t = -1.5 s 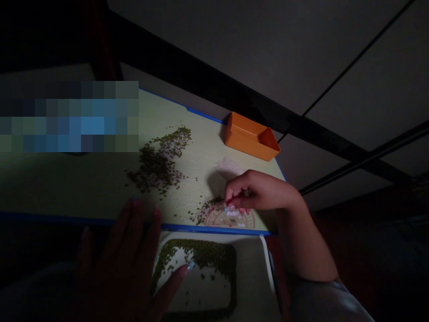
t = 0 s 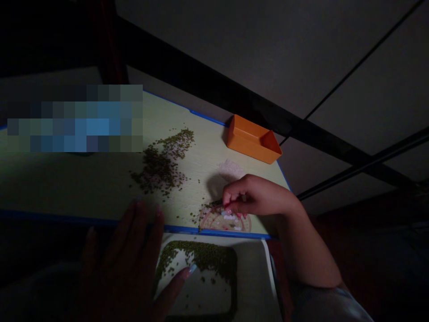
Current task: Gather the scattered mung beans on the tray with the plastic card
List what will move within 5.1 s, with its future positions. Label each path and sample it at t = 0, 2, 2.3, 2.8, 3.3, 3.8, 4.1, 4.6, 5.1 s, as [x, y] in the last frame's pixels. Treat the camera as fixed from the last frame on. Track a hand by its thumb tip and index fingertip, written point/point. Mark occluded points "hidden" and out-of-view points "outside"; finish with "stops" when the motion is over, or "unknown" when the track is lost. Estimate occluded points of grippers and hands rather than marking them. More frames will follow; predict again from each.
clear pink plastic protractor: [225, 219] [214, 191] [232, 191] [233, 197] [233, 207] [224, 205] [226, 212] [218, 201] [250, 205]
small cluster of mung beans: [209, 211] [214, 201] [214, 201] [215, 205] stops
right hand: [227, 213]/[229, 214] [217, 184]/[222, 187] [236, 187]/[238, 188] [237, 194]/[240, 193] [235, 203]/[240, 202] [226, 201]/[232, 200] [224, 207]/[228, 206] [217, 196]/[220, 195] [249, 200]/[252, 199]

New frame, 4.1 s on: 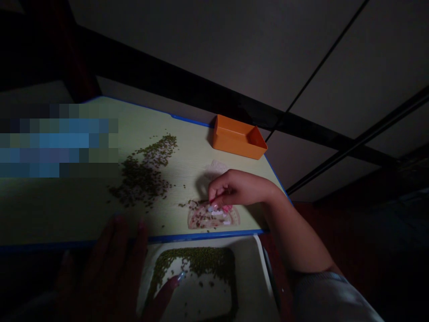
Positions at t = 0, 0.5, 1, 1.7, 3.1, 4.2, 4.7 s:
clear pink plastic protractor: [213, 215] [205, 205] [238, 204] [235, 209] [233, 217] [235, 210] [230, 216]
right hand: [211, 210]/[215, 208] [203, 199]/[207, 198] [236, 199]/[239, 197] [234, 206]/[238, 204] [229, 214]/[238, 210] [232, 204]/[237, 204] [231, 210]/[237, 209]

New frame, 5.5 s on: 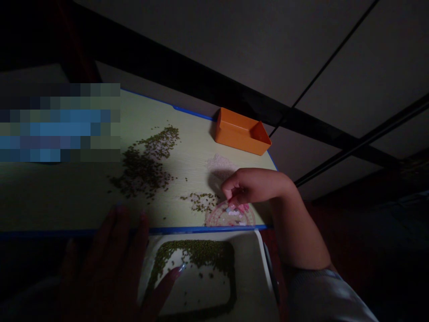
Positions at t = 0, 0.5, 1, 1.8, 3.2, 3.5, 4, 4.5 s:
clear pink plastic protractor: [230, 214] [228, 214] [222, 217] [240, 195] [235, 199] [241, 194] [242, 192] [237, 191]
right hand: [231, 209]/[238, 206] [228, 210]/[237, 206] [221, 214]/[232, 210] [242, 190]/[247, 190] [235, 194]/[242, 193] [240, 191]/[248, 190] [246, 186]/[249, 187] [242, 182]/[244, 186]

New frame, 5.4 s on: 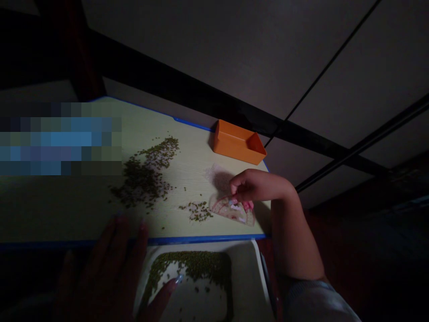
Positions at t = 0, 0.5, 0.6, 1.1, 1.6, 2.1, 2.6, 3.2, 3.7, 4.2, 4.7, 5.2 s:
clear pink plastic protractor: [232, 209] [231, 209] [230, 210] [230, 207] [226, 185] [214, 183] [194, 189] [203, 200] [209, 215] [198, 199] [220, 184] [224, 192]
right hand: [233, 203]/[239, 202] [230, 204]/[238, 203] [229, 204]/[237, 203] [231, 201]/[237, 202] [234, 181]/[236, 183] [215, 175]/[219, 178] [196, 180]/[197, 182] [205, 194]/[210, 196] [205, 209]/[216, 209] [197, 192]/[205, 196] [225, 177]/[232, 181] [230, 184]/[232, 189]

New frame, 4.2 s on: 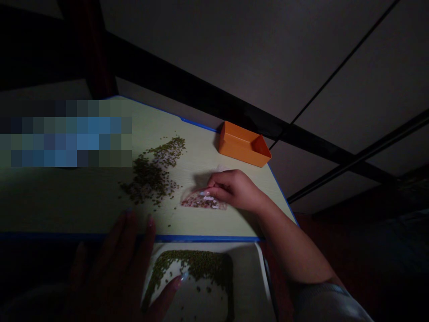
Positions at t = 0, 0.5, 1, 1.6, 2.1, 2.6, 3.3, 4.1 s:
clear pink plastic protractor: [204, 199] [225, 185] [229, 193] [233, 200] [237, 201] [235, 205] [237, 200] [231, 197]
right hand: [203, 192]/[211, 196] [230, 179]/[237, 182] [235, 186]/[237, 190] [241, 192]/[240, 196] [242, 194]/[241, 197] [234, 199]/[244, 200] [243, 191]/[245, 196] [233, 189]/[241, 193]

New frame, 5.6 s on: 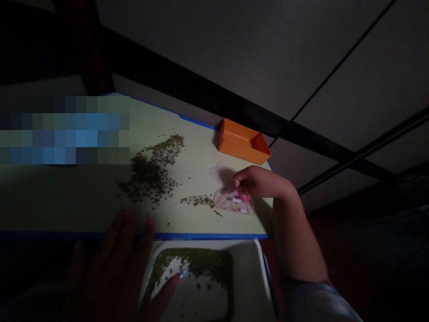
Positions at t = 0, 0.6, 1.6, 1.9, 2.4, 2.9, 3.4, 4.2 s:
clear pink plastic protractor: [235, 201] [232, 200] [228, 202] [226, 203] [222, 209] [220, 221] [221, 216] [213, 213]
right hand: [239, 193]/[241, 197] [239, 192]/[240, 195] [229, 194]/[238, 196] [228, 196]/[237, 198] [222, 201]/[233, 203] [217, 215]/[231, 214] [222, 209]/[234, 210] [213, 206]/[224, 208]

